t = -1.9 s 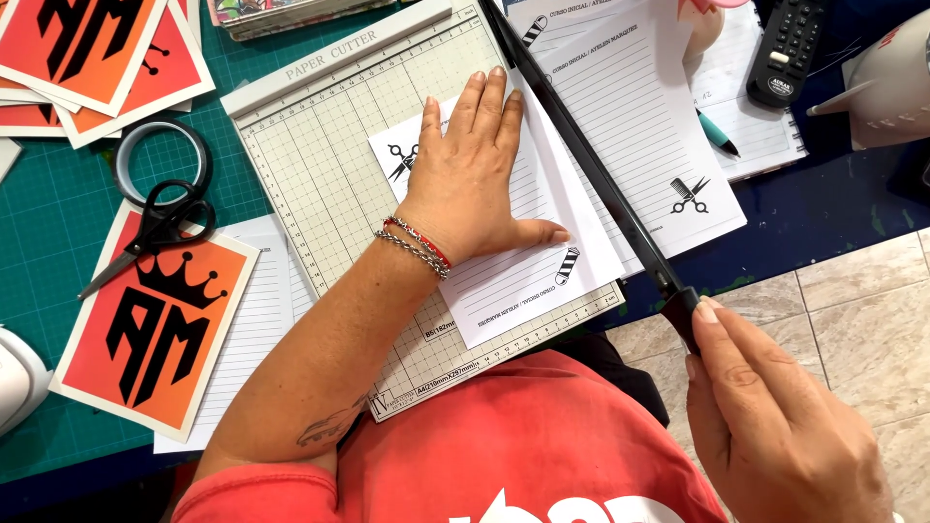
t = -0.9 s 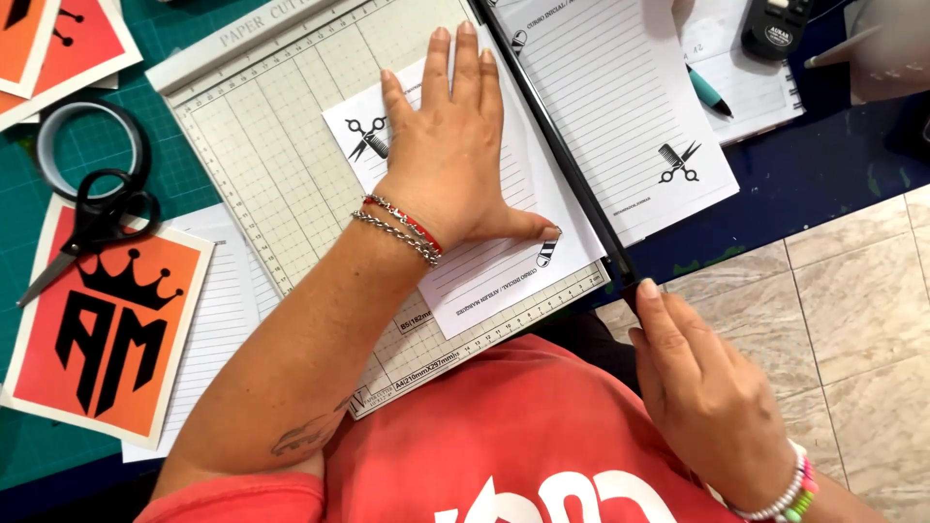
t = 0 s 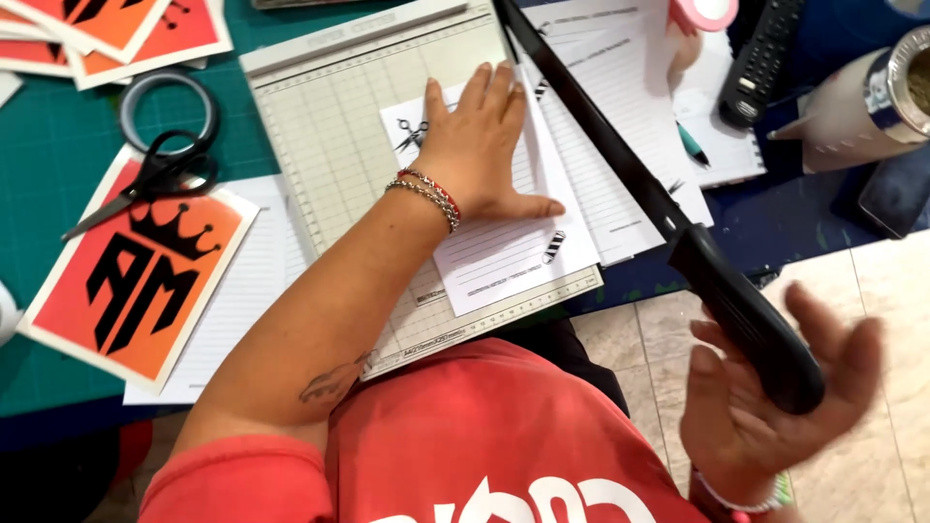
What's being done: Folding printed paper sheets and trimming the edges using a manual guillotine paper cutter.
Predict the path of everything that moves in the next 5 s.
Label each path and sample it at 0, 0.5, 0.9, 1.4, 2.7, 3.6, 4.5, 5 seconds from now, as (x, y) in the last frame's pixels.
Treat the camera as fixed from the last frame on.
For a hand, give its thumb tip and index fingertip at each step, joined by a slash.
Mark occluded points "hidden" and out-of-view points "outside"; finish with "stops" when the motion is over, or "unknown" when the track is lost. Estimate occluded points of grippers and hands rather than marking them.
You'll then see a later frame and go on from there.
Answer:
white printed lined paper sheets: (491, 196) (509, 292) (486, 363) (410, 314) (267, 333) (223, 465) (428, 297) (443, 273)
small pile of printed lined sheets: (240, 283) (240, 283) (240, 283) (240, 283) (170, 363) hidden hidden hidden
black paper cutter blade arm: (647, 196) (637, 119) stops
orange AM crown logo card: (141, 269) (141, 269) (141, 269) (141, 269) (118, 267) (103, 339) stops
left hand: (561, 216)/(520, 86) (524, 261)/(486, 184) (340, 390)/(338, 377) (272, 435)/(299, 412) (243, 441)/(198, 393) outside/(156, 446) (314, 345)/(288, 329) (364, 316)/(343, 299)
right hand: (710, 349)/(876, 341) (564, 343)/(562, 329) (587, 349)/(580, 328) (513, 294)/(531, 260) (212, 278)/(224, 176) (254, 410)/(269, 374) (514, 271)/(527, 239) (509, 259)/(537, 212)

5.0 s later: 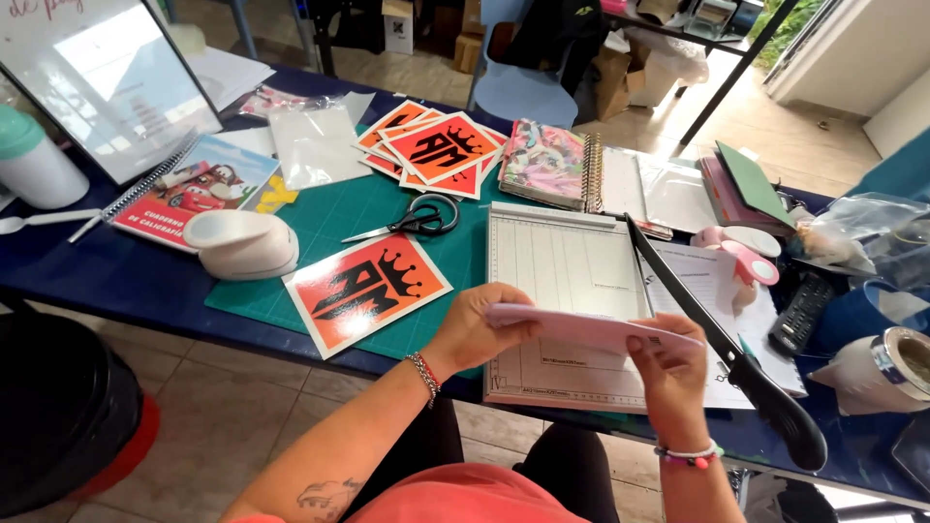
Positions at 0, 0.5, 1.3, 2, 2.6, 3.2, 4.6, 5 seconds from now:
white printed lined paper sheets: (593, 328) (595, 327) (597, 332) (596, 335) (561, 297) (603, 309) (561, 351) (574, 348)
left hand: (540, 330)/(532, 315) (543, 333)/(541, 320) (536, 338)/(529, 350) (532, 344)/(529, 345) (518, 317)/(519, 298) (473, 315)/(485, 265) (525, 315)/(535, 300) (529, 353)/(536, 319)
right hand: (633, 340)/(657, 321) (625, 342)/(652, 329) (614, 353)/(639, 341) (654, 359)/(689, 339) (604, 365)/(623, 341) (624, 349)/(647, 356) (608, 358)/(610, 341) (619, 361)/(624, 347)

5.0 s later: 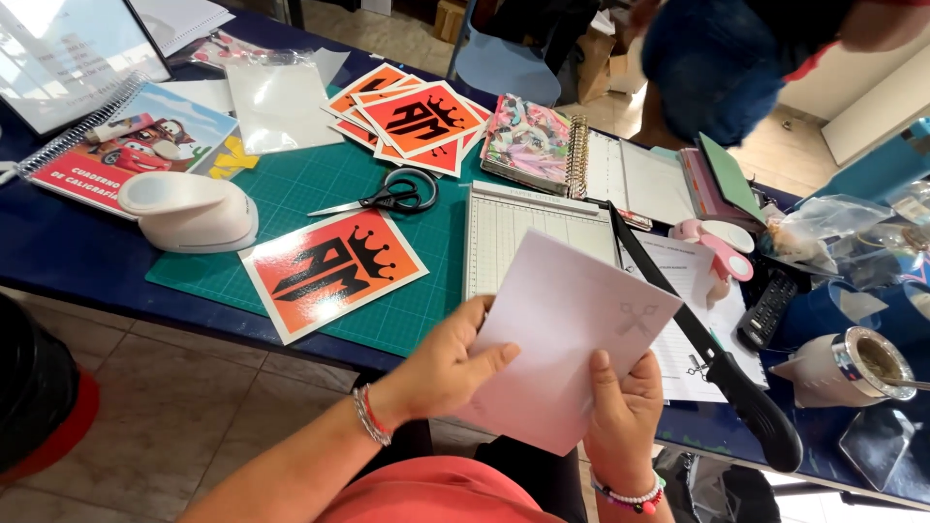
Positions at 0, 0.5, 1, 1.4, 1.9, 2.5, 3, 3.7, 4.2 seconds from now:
white printed lined paper sheets: (559, 343) (557, 417) (516, 377) (531, 386) (540, 386) (543, 406) (537, 383) (542, 407) (532, 377)
left hand: (515, 348)/(522, 311) (442, 308)/(470, 318) (480, 374)/(484, 336) (488, 393)/(472, 325) (491, 416)/(480, 358) (487, 434)/(484, 398) (468, 401)/(462, 351) (482, 426)/(480, 396) (480, 395)/(461, 331)
right hand: (603, 357)/(608, 341) (653, 475)/(631, 434) (588, 379)/(596, 351) (586, 378)/(611, 368) (631, 407)/(610, 414) (605, 385)/(640, 384) (603, 428)/(609, 421) (609, 384)/(634, 387) (612, 422)/(615, 419)

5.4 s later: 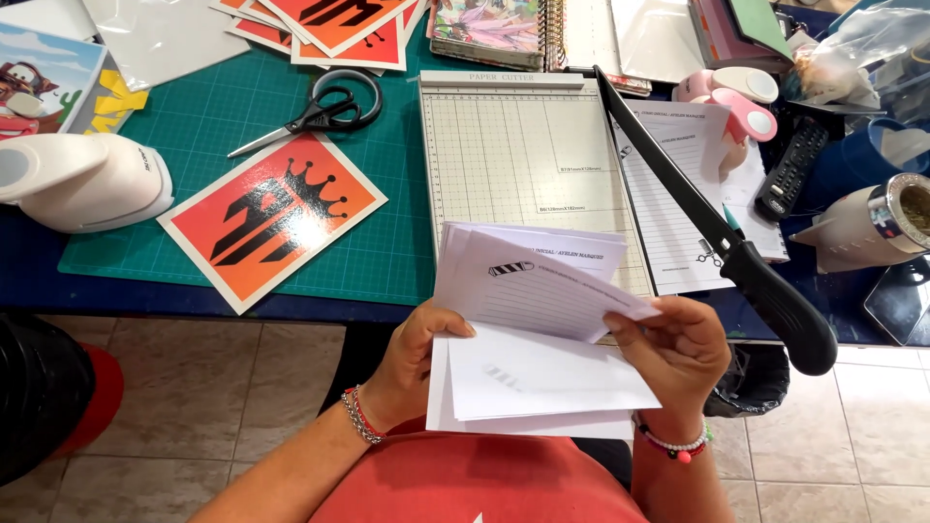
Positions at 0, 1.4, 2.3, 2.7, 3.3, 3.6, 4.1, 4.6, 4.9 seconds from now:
white printed lined paper sheets: (535, 331) (545, 324) (538, 324) (522, 314) (543, 337) (541, 328) (526, 316) (521, 322) (527, 328)
left hand: (468, 357)/(460, 334) (469, 358)/(462, 340) (467, 351)/(464, 334) (457, 347)/(430, 292) (468, 359)/(465, 344) (467, 355)/(464, 336) (465, 339)/(428, 277) (457, 343)/(431, 281) (470, 344)/(453, 310)
right hand: (609, 328)/(652, 309) (604, 308)/(615, 294) (608, 321)/(651, 313) (602, 355)/(615, 357) (606, 333)/(629, 322) (605, 333)/(654, 309) (608, 362)/(615, 348) (641, 357)/(616, 374) (583, 330)/(640, 282)

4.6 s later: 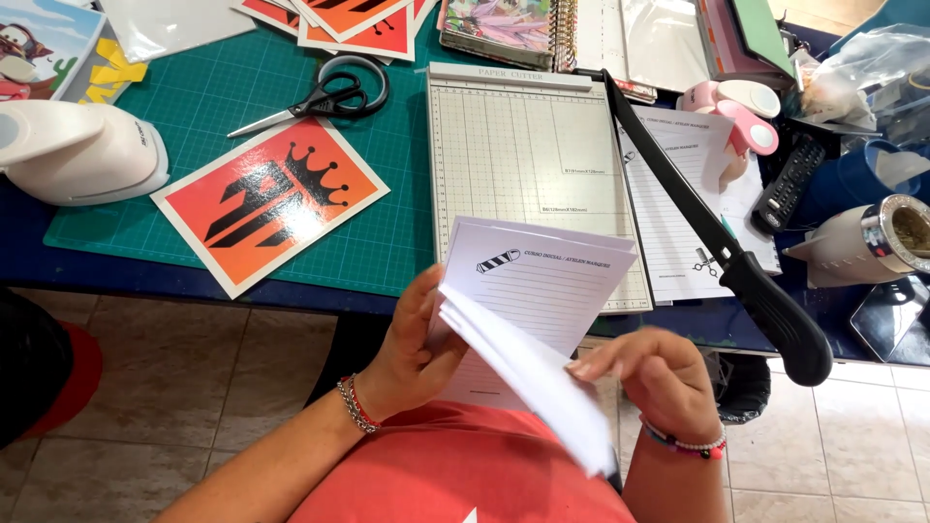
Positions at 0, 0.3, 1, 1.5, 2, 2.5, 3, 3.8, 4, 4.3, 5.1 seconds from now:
white printed lined paper sheets: (526, 320) (530, 325) (533, 318) (537, 326) (529, 317) (535, 338) (537, 330) (530, 336) (537, 346) (549, 342) (529, 340)
left hand: (458, 337)/(438, 273) (472, 339)/(459, 304) (454, 334)/(451, 296) (457, 343)/(459, 310) (470, 332)/(449, 289) (477, 366)/(469, 328) (443, 345)/(474, 331) (467, 344)/(457, 339) (474, 354)/(475, 338) (445, 346)/(477, 332) (470, 344)/(465, 334)
right hand: (645, 360)/(619, 376) (585, 331)/(644, 285) (609, 327)/(620, 335) (608, 314)/(627, 285) (595, 339)/(608, 329) (628, 365)/(593, 366) (601, 322)/(633, 313) (589, 365)/(606, 347) (613, 321)/(625, 310) (617, 326)/(639, 319) (660, 335)/(621, 339)

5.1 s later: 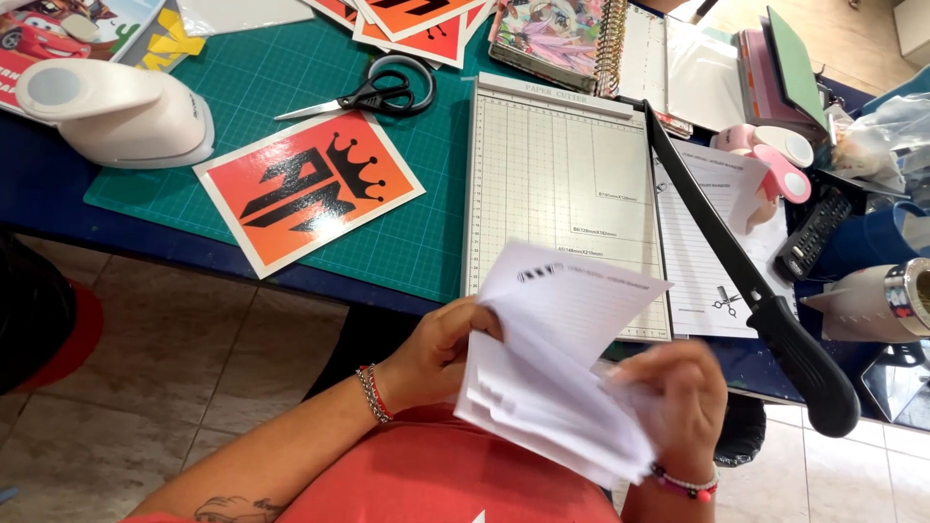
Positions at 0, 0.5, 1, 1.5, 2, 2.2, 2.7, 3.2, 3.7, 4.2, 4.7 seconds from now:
white printed lined paper sheets: (555, 356) (563, 346) (559, 314) (571, 291) (597, 264) (597, 263) (564, 266) (561, 276) (571, 278) (576, 263) (537, 221)
left hand: (494, 353)/(493, 343) (493, 342)/(498, 324) (487, 330)/(486, 305) (478, 259)/(447, 200) (495, 263)/(485, 266) (503, 257)/(511, 227) (511, 262)/(518, 244) (516, 281)/(514, 267) (512, 281)/(510, 278) (493, 258)/(477, 276) (494, 262)/(524, 241)
right hand: (690, 367)/(647, 366) (631, 364)/(636, 350) (599, 338)/(598, 327) (637, 324)/(681, 293) (625, 282)/(654, 257) (629, 284)/(657, 267) (602, 283)/(643, 274) (597, 295)/(629, 279) (596, 295)/(623, 289) (612, 300)/(621, 289) (560, 296)/(581, 266)

